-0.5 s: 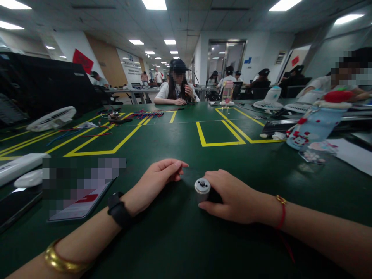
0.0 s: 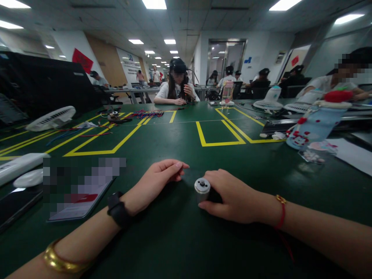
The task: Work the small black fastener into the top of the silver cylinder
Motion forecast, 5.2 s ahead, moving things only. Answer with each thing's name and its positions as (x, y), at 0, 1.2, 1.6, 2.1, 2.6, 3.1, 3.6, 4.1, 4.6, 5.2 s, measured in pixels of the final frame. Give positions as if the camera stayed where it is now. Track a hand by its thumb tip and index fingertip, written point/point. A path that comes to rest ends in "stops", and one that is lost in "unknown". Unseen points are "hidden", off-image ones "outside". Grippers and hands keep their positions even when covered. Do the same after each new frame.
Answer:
small black fastener: (202, 184) (202, 184) (202, 184) (202, 184) (202, 184) (204, 182) (195, 175) (190, 195) (191, 197) (190, 198)
left hand: (183, 164)/(189, 167) (186, 166)/(191, 169) (189, 174)/(195, 174) (189, 170)/(194, 184) (194, 171)/(203, 180) (202, 181)/(206, 183) (194, 176)/(198, 177) (188, 192)/(191, 196) (188, 194)/(192, 197) (183, 172)/(190, 169)

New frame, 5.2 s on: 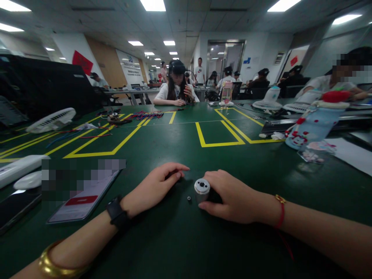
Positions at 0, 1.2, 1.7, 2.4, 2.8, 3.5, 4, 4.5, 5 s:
small black fastener: (189, 199) (189, 199) (190, 193) (202, 181) stops
left hand: (182, 172)/(189, 170) (185, 202)/(192, 191) (189, 194)/(193, 192) (198, 180)/(206, 178) (196, 179)/(205, 175) (195, 181)/(204, 183) (182, 169)/(187, 167) stops

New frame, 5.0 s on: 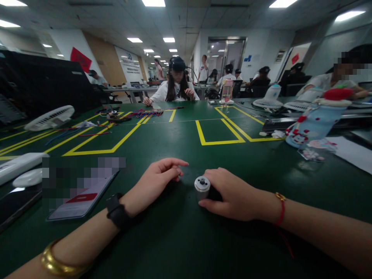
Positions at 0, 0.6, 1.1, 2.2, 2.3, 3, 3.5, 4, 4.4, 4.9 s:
small black fastener: (202, 181) (202, 181) (201, 178) (190, 196) stops
left hand: (183, 169)/(189, 165) (198, 177)/(206, 178) (199, 177)/(203, 177) (188, 197)/(194, 195) (188, 196)/(194, 194) (181, 169)/(186, 162) (182, 171)/(187, 169) (182, 179)/(189, 178) (184, 191)/(187, 190) (190, 202)/(190, 193)

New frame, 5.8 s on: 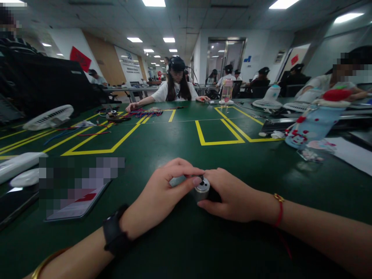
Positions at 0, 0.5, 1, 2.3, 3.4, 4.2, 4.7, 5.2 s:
small black fastener: (202, 178) (202, 179) (202, 182) (202, 182) (202, 182) (202, 180) (190, 186) (188, 196)
left hand: (198, 179)/(206, 174) (198, 180)/(207, 177) (188, 168)/(195, 167) (186, 169)/(191, 169) (194, 181)/(208, 177) (198, 177)/(201, 180) (189, 185)/(190, 187) (188, 196)/(190, 196)

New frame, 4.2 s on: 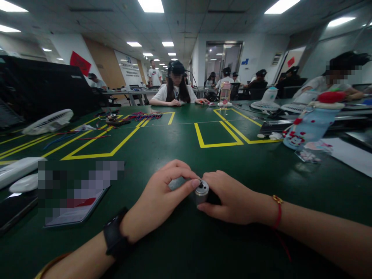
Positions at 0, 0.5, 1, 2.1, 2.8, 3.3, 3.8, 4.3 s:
small black fastener: (201, 183) (189, 189) (188, 199) (187, 200) (187, 200) (187, 200) (190, 184) (200, 181)
left hand: (196, 180)/(200, 183) (188, 188)/(190, 191) (187, 199)/(189, 199) (179, 181)/(189, 184) (180, 192)/(190, 191) (186, 206)/(190, 197) (189, 185)/(194, 183) (197, 181)/(205, 177)

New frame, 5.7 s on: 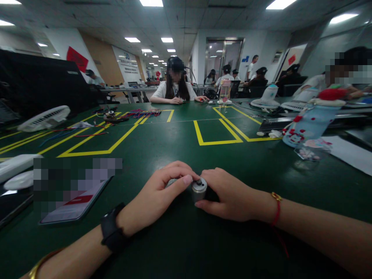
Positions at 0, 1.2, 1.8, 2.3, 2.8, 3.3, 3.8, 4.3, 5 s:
small black fastener: (198, 181) (198, 183) (198, 183) (198, 183) (198, 183) (194, 171) (188, 188) (187, 195) (186, 197)
left hand: (192, 175)/(200, 183) (187, 170)/(195, 176) (177, 160)/(183, 166) (175, 159)/(181, 164) (194, 175)/(204, 181) (192, 170)/(196, 173) (188, 187)/(193, 188) (187, 197)/(193, 196) (160, 155)/(166, 152)

